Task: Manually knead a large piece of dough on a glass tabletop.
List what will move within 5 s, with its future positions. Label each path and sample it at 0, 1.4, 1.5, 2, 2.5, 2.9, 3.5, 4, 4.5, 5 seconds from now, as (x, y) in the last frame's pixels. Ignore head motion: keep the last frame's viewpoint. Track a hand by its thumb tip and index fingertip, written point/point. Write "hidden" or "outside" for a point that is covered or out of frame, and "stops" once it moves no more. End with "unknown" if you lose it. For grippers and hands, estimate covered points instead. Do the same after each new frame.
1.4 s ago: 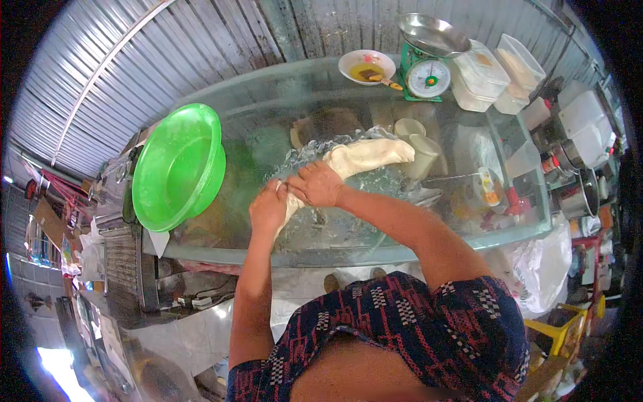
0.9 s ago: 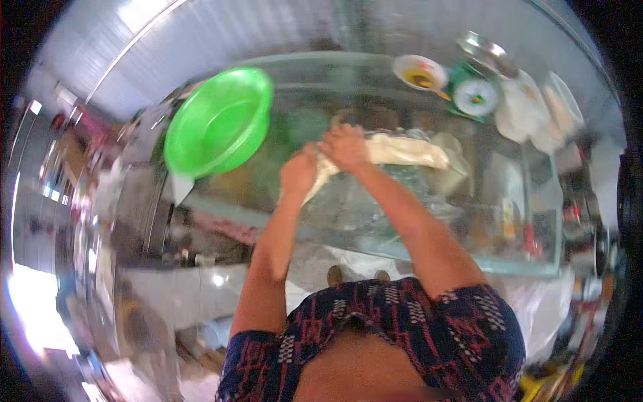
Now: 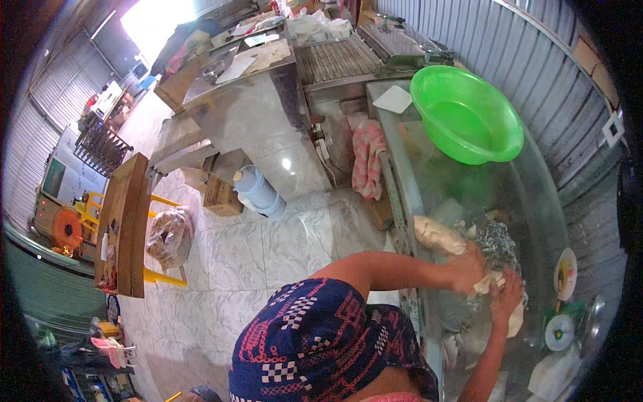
long piece of pale dough: (484, 278) (478, 287) (479, 287) (477, 280) (491, 271) (477, 292) (485, 268) (489, 265) (472, 283) (471, 272)
left hand: (469, 295)/(483, 268) (461, 303)/(488, 280) (471, 301)/(495, 274) (480, 295)/(486, 276) (499, 268)/(501, 255) (461, 307)/(483, 291) (497, 261)/(489, 252) (501, 259)/(502, 246) (453, 300)/(473, 293) (473, 283)/(487, 272)
right hand: (493, 282)/(508, 270) (453, 319)/(473, 304) (465, 319)/(487, 303) (480, 308)/(496, 300) (509, 282)/(518, 283) (460, 312)/(487, 295) (497, 272)/(502, 272) (508, 263)/(515, 263) (461, 305)/(488, 287) (477, 284)/(490, 270)

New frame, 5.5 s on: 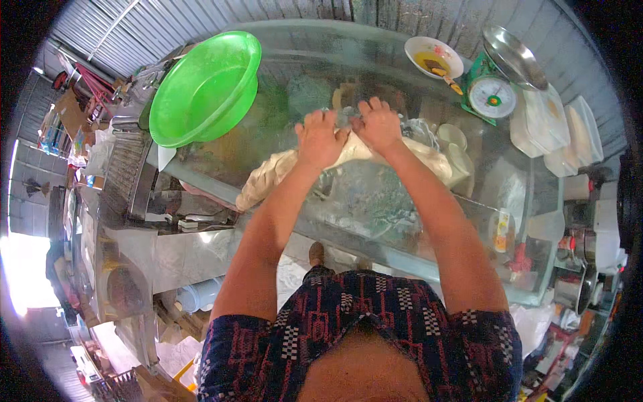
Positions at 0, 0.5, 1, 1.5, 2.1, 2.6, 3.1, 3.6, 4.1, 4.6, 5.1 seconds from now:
long piece of pale dough: (344, 149) (337, 160) (336, 151) (336, 136) (338, 154) (335, 129) (326, 126) (330, 171) (343, 168) (332, 157) (336, 158)
left hand: (346, 130)/(336, 125) (329, 184)/(323, 146) (330, 161)/(320, 142) (323, 137)/(311, 123) (311, 201)/(309, 165) (296, 146)/(281, 135) (290, 139)/(281, 119) (305, 190)/(296, 164) (294, 159)/(288, 142) (281, 134)/(281, 125) (272, 184)/(259, 154)
right hand: (354, 122)/(362, 116) (347, 179)/(343, 134) (338, 156)/(346, 141) (336, 117)/(345, 107) (340, 167)/(331, 141) (332, 117)/(344, 120) (323, 132)/(330, 111) (327, 187)/(330, 164) (297, 169)/(292, 141) (305, 133)/(309, 131) (293, 162)/(292, 139)

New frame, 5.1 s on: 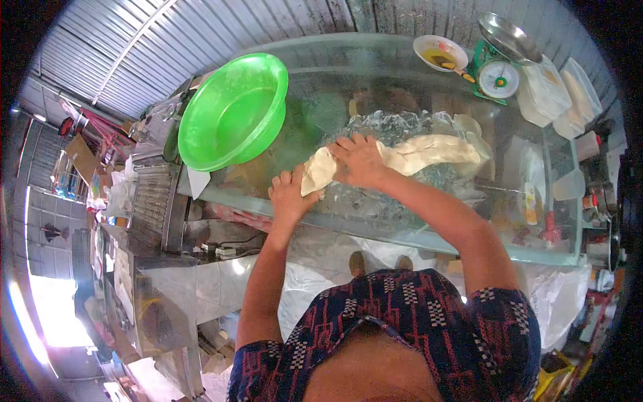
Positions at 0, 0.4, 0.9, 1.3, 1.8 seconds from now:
long piece of pale dough: (377, 161) (382, 169) (373, 147) (374, 142) (380, 160)
left hand: (319, 194)/(302, 168) (323, 200)/(300, 174) (321, 179)/(302, 162) (314, 148)/(298, 148) (327, 202)/(297, 180)
right hand: (338, 170)/(334, 148) (341, 196)/(333, 170) (326, 169)/(315, 149) (313, 140)/(320, 130) (331, 190)/(312, 171)

